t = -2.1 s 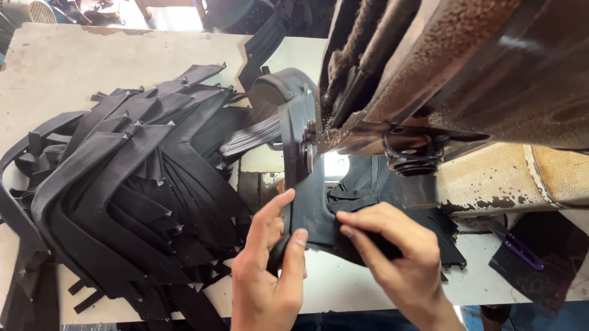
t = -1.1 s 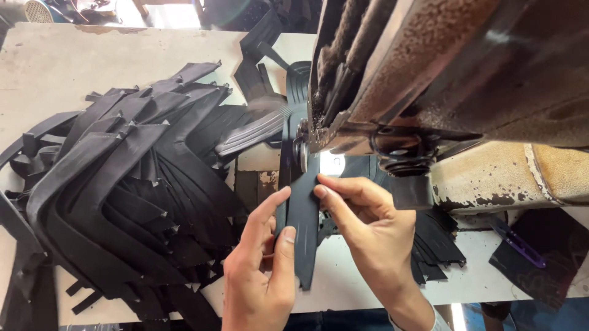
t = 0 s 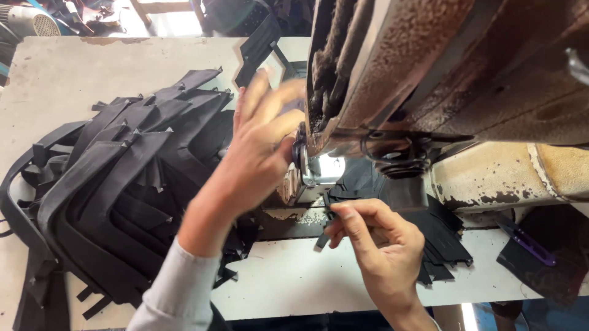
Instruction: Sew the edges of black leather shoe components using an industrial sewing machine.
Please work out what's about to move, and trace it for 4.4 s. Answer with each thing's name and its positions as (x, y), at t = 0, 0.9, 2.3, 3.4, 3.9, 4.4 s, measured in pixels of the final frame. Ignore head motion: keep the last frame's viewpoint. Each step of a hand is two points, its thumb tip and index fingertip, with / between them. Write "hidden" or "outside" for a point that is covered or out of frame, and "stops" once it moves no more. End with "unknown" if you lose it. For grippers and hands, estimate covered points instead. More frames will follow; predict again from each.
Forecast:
black L-shaped leather piece: (293, 152) (296, 238) (290, 156) (295, 189) (294, 158) (301, 143)
left hand: (288, 124)/(296, 102) (289, 262)/(266, 213) (285, 161)/(281, 123) (288, 256)/(270, 204) (288, 179)/(280, 140) (297, 155)/(299, 128)
right hand: (345, 213)/(334, 208) (315, 197)/(311, 181) (333, 194)/(319, 170) (316, 200)/(310, 186) (323, 193)/(318, 180) (376, 123)/(356, 113)

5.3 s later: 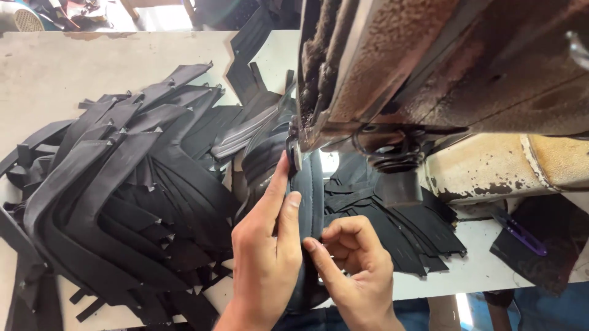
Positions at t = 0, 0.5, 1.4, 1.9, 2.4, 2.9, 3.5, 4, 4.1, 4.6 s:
black L-shaped leather piece: (311, 234) (303, 264) (305, 214) (311, 183) (304, 197) (298, 193) (272, 107) (275, 98) stops
black L-shaped leather piece: hidden hidden hidden hidden hidden hidden (418, 204) (305, 231) (304, 236) (294, 261)
left hand: (295, 198)/(279, 153) (288, 198)/(275, 153) (290, 231)/(281, 190) (287, 189)/(285, 158) (278, 175)/(271, 133) (281, 242)/(275, 198) (278, 170)/(275, 140) (295, 229)/(288, 192) (287, 225)/(278, 184) (284, 194)/(277, 158)
right hand: (312, 250)/(327, 238) (323, 284)/(327, 269) (338, 219)/(336, 199) (339, 185)/(335, 164) (310, 227)/(321, 184) (315, 222)/(325, 175) (391, 206)/(411, 182) (303, 314)/(308, 291) (303, 317)/(304, 296) (312, 288)/(313, 274)

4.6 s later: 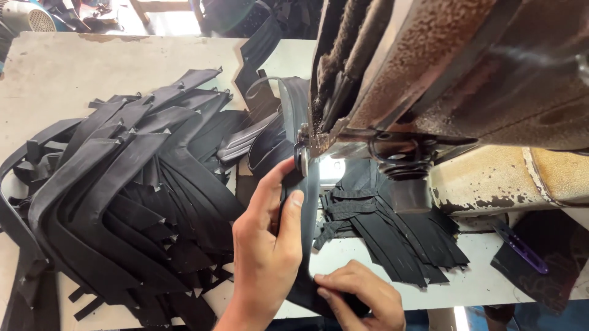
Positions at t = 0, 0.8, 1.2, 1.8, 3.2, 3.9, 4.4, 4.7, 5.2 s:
black L-shaped leather piece: (306, 262) (307, 212) (320, 190) (304, 198) (289, 189) (294, 243) (302, 235) (299, 216) (297, 182)
left hand: (298, 196)/(293, 161) (294, 226)/(280, 183) (288, 176)/(288, 140) (289, 241)/(280, 199) (284, 178)/(291, 160) (283, 249)/(270, 205) (296, 277)/(274, 222) (289, 241)/(274, 191) (286, 180)/(283, 136)
right hand: (320, 290)/(323, 276) (338, 218)/(333, 200) (340, 199)/(335, 175) (323, 200)/(320, 188) (346, 220)/(338, 209) (317, 201)/(313, 183) (319, 199)/(314, 182) (320, 197)/(314, 182) (321, 203)/(315, 191)

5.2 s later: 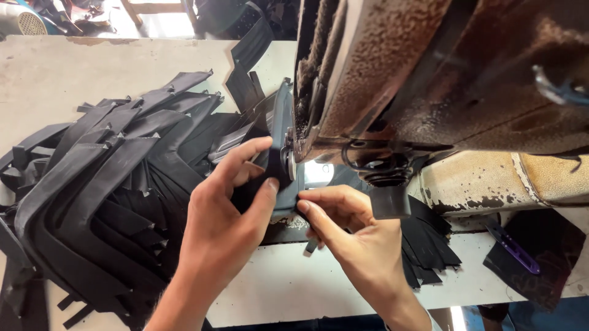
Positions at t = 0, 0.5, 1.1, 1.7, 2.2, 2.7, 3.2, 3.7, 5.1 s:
black L-shaped leather piece: (283, 188) (272, 163) (274, 196) (278, 183) (244, 126) (297, 201) (321, 244) (293, 248) (288, 229)
bundle of stitched leather strips: (235, 141) (235, 141) (235, 141) (235, 141) (235, 141) (235, 141) (239, 139) (225, 156) (225, 156)
left hand: (272, 186)/(268, 143) (271, 170)/(279, 158) (277, 259)/(260, 211) (270, 226)/(258, 179) (280, 184)/(272, 157) (279, 172)/(288, 145) (264, 145)/(275, 113) (283, 212)/(275, 168) (281, 235)/(273, 197)
right hand: (308, 209)/(303, 197) (322, 195)/(310, 172) (304, 207)/(299, 190) (303, 207)/(298, 191) (337, 178)/(330, 176) (282, 102)/(259, 93) (322, 251)/(335, 220) (305, 297)/(316, 285) (326, 226)/(324, 204)

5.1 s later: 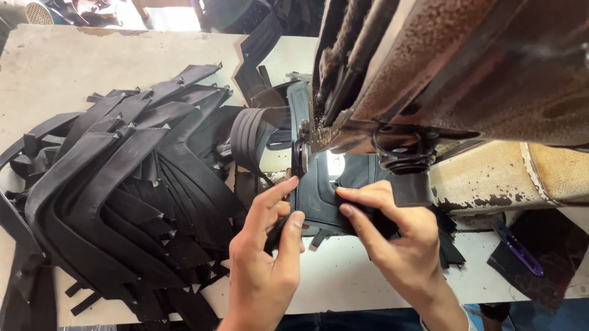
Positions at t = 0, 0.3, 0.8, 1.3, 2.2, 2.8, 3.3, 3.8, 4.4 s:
black L-shaped leather piece: (316, 207) (330, 178) (323, 190) (314, 189) (306, 112) (306, 112) hidden hidden hidden
black L-shaped leather piece: hidden hidden hidden hidden (371, 228) (304, 245) (308, 256) (307, 222) (324, 188)
left hand: (299, 219)/(292, 181) (304, 184)/(301, 156) (296, 200)/(290, 158) (291, 231)/(291, 191) (321, 211)/(314, 196) (301, 206)/(299, 173) (296, 207)/(287, 165) (292, 241)/(283, 199) (291, 168)/(294, 134)
right hand: (344, 212)/(343, 190) (354, 180)/(349, 159) (319, 227)/(334, 180) (319, 223)/(330, 177) (359, 265)/(379, 249) (315, 301)/(320, 284) (328, 274)/(328, 260) (339, 232)/(334, 212) (338, 202)/(336, 175)

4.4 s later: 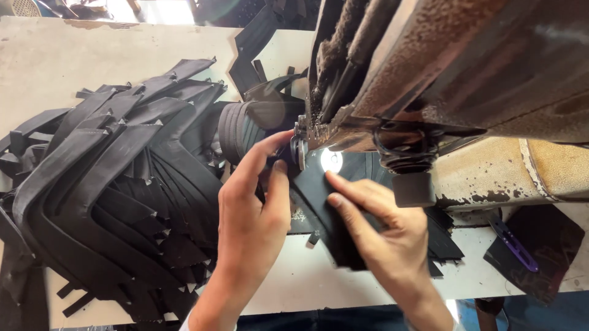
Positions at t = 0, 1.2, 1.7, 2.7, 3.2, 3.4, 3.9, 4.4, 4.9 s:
black L-shaped leather piece: (318, 188) (300, 156) (293, 148) (287, 179) (283, 224) (290, 233) (297, 219) (292, 177) (294, 141)
left hand: (283, 168)/(286, 133) (290, 173)/(284, 147) (285, 116)/(297, 79) (267, 160)/(274, 136) (270, 226)/(260, 186) (281, 263)/(261, 216) (288, 259)/(269, 203) (285, 191)/(279, 139) (288, 154)/(286, 117)
right hand: (332, 203)/(330, 175) (322, 192)/(320, 179) (349, 213)/(335, 211) (347, 219)/(334, 217) (317, 197)/(311, 177) (312, 195)/(311, 174) (317, 192)/(312, 176) (317, 194)/(311, 182) (335, 190)/(323, 167)

